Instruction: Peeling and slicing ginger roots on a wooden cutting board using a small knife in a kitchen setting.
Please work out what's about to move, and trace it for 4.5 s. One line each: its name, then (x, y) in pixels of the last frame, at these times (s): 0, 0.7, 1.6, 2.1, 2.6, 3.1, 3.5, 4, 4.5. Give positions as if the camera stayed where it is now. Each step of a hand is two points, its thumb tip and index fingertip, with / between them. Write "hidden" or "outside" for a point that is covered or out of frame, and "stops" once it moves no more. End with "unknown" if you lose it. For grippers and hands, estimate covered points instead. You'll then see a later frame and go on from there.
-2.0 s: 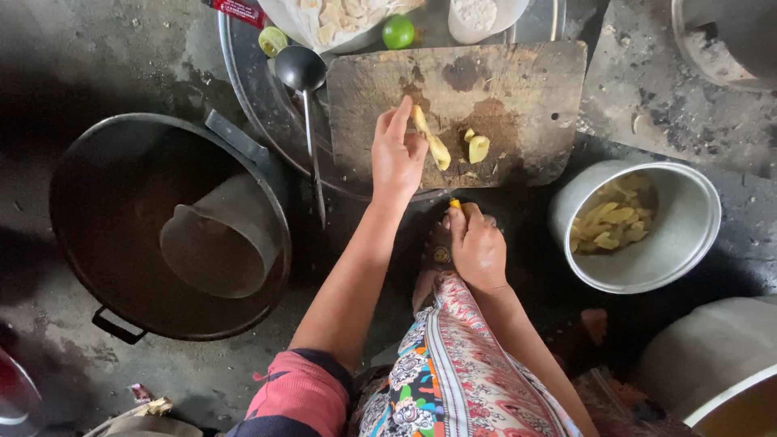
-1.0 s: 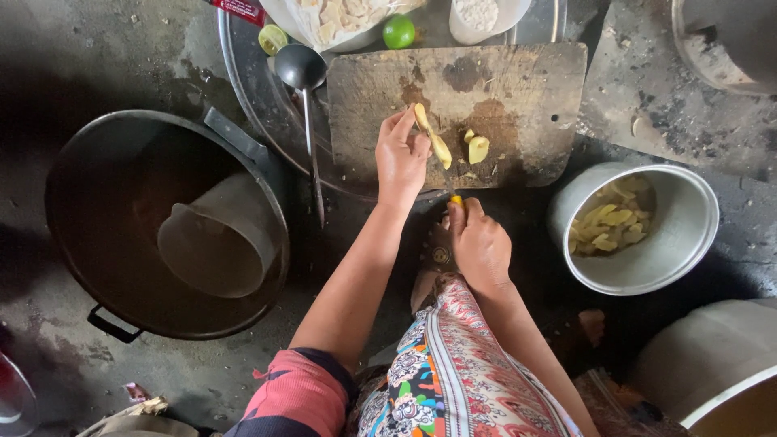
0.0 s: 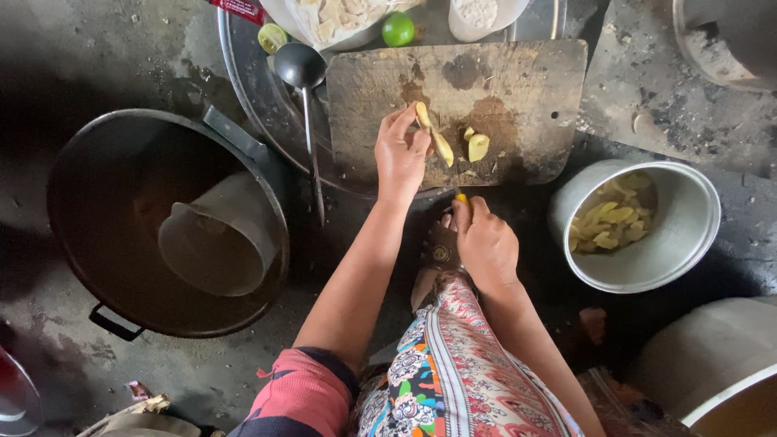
small knife with yellow handle: (458, 192) (461, 192) (458, 175) (460, 175) (466, 186) (464, 186) (459, 198) (457, 199) (458, 192)
long peeled ginger piece: (436, 135) (437, 134) (433, 134) (429, 131) (442, 142) (440, 146) stops
left hand: (421, 132)/(413, 106) (425, 130)/(417, 108) (422, 135)/(416, 110) (425, 135)/(420, 110) (438, 143)/(431, 117) (436, 144)/(433, 119) stops
right hand: (456, 205)/(469, 213) (460, 205)/(473, 213) (459, 191)/(472, 197) (458, 184)/(469, 191) (469, 197)/(474, 210) (466, 200)/(473, 204) (461, 217)/(470, 219) (457, 217)/(466, 222) (457, 206)/(468, 214)

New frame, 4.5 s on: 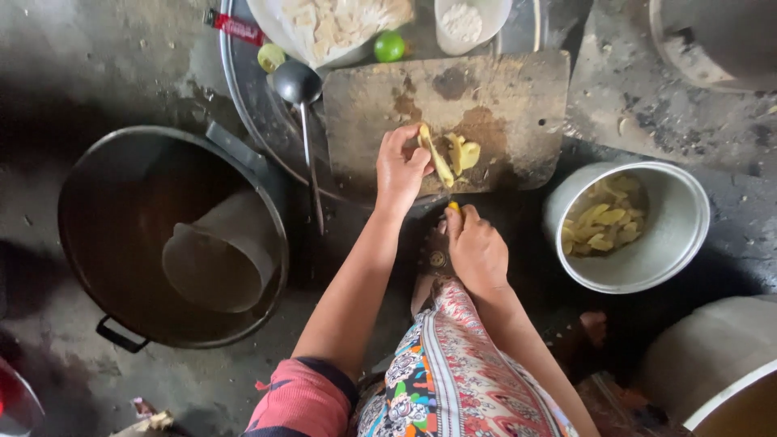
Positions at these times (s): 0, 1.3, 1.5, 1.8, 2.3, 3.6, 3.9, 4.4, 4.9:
small knife with yellow handle: (450, 198) (451, 196) (453, 203) (453, 189) (456, 202) (467, 204) (466, 200) (478, 188) (458, 191)
right hand: (450, 212)/(461, 220) (449, 212)/(463, 224) (455, 222)/(468, 234) (453, 201)/(466, 217) (458, 219)/(470, 229) (474, 229)/(483, 226) (476, 214)/(477, 230) (483, 197)/(483, 218) (465, 199)/(463, 225)

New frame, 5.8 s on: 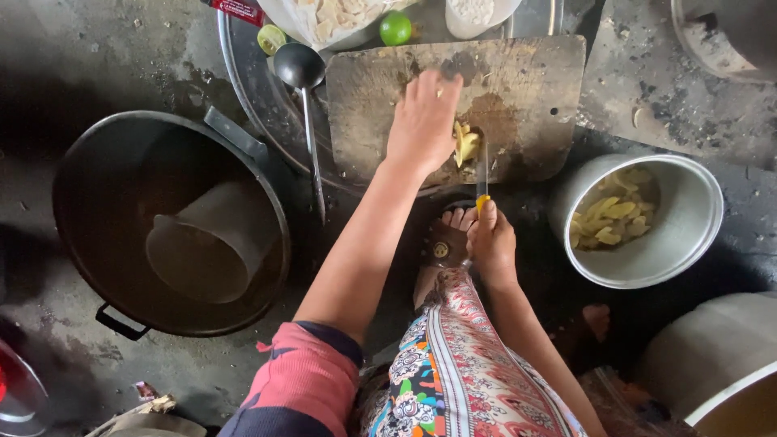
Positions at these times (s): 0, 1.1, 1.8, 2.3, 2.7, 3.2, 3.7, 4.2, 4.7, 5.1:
small knife with yellow handle: (482, 180) (463, 177) (486, 202) (487, 170) (490, 169) (473, 176) (463, 178) (460, 188) (456, 192) (466, 196)
long peeled ginger piece: hidden (394, 158) (394, 158) (394, 158) (396, 154) (422, 153) (436, 148) (437, 149) (437, 135) (439, 127)
bunch of ginger slices: (465, 143) (452, 134) (516, 145) (604, 205) (604, 205) hidden hidden hidden hidden hidden
left hand: (440, 136)/(457, 77) (468, 159)/(457, 110) (505, 127)/(519, 109) (584, 173)/(603, 162) (397, 182)/(375, 149) (413, 172)/(400, 157) (430, 162)/(422, 132) (436, 156)/(426, 133) (436, 116)/(425, 115) (443, 100)/(431, 108)
right hand: (490, 200)/(472, 227) (476, 195)/(444, 218) (496, 198)/(467, 215) (499, 197)/(465, 211) (498, 194)/(463, 210) (479, 197)/(458, 212) (476, 198)/(456, 217) (466, 201)/(457, 214) (458, 210)/(466, 216) (468, 213)/(474, 223)

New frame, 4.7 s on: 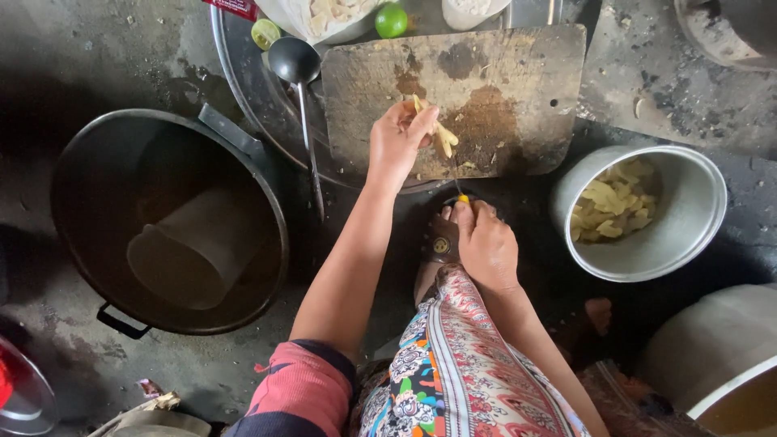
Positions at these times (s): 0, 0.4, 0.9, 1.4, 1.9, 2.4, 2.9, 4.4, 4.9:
small knife with yellow handle: (458, 187) (467, 192) (466, 189) (465, 190) (492, 181) (474, 174) (472, 178) (466, 171) (461, 172)
long peeled ginger piece: (438, 130) (440, 121) (441, 119) (442, 121) (443, 118) (450, 127) (442, 153) (449, 116) (449, 115)
left hand: (437, 110)/(426, 110) (444, 93)/(431, 102) (444, 89)/(430, 100) (444, 88)/(433, 99) (437, 102)/(431, 99) (448, 158)/(437, 111) (447, 135)/(442, 139) (434, 106)/(439, 95) (432, 105)/(438, 98)
right hand: (460, 206)/(468, 211) (470, 209)/(476, 219) (469, 207)/(476, 218) (469, 204)/(472, 221) (497, 196)/(490, 215) (489, 196)/(465, 221) (481, 199)/(470, 219) (471, 188)/(468, 206) (463, 190)/(462, 204)

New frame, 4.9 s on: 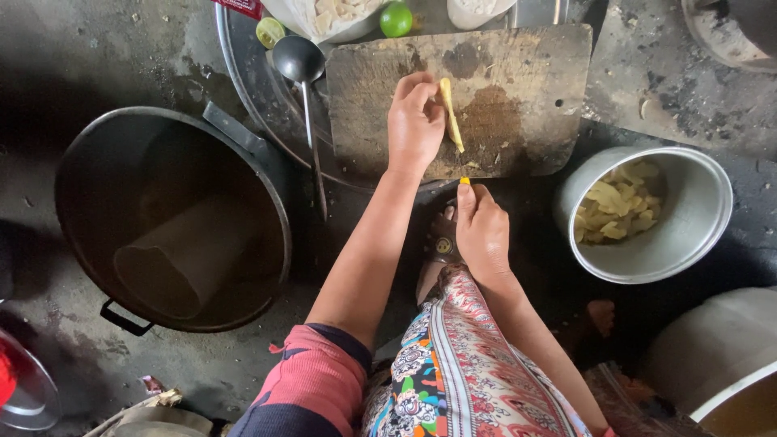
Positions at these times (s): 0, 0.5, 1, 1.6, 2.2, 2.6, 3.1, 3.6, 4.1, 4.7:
right hand: (465, 189)/(464, 203) (464, 190)/(469, 204) (465, 188)/(474, 199) (470, 188)/(479, 200) (477, 184)/(483, 195) (471, 189)/(480, 203) (470, 187)/(479, 198) (466, 183)/(477, 193) stops

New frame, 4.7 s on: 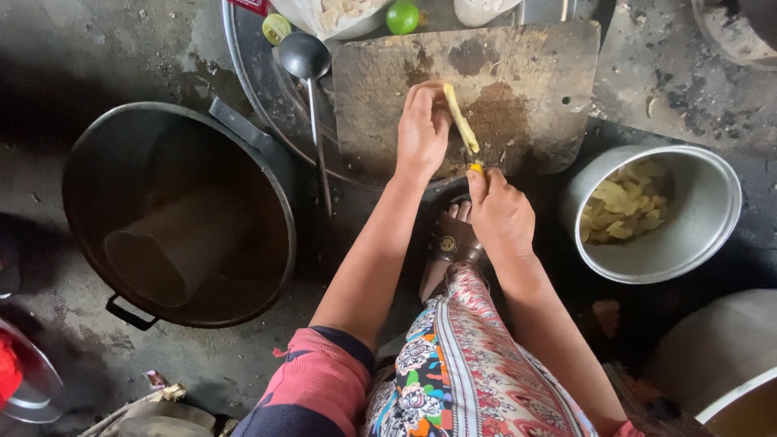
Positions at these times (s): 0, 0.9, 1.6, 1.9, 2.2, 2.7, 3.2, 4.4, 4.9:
small knife with yellow handle: (472, 159) (471, 148) (474, 146) (473, 132) (479, 141) (475, 126) (474, 125) (475, 133) (479, 147)
left hand: (437, 113)/(449, 96) (441, 109)/(446, 103) (444, 109)/(448, 107) (453, 120)/(448, 101) (454, 121)/(449, 104) (455, 125)/(449, 107) (456, 126)/(450, 111) stops
right hand: (471, 176)/(484, 186) (467, 163)/(479, 171) (473, 163)/(482, 177) (473, 146)/(482, 158) (482, 161)/(490, 174) (475, 143)/(484, 172) (477, 141)/(478, 179) (483, 146)/(479, 190) (486, 162)/(487, 206)

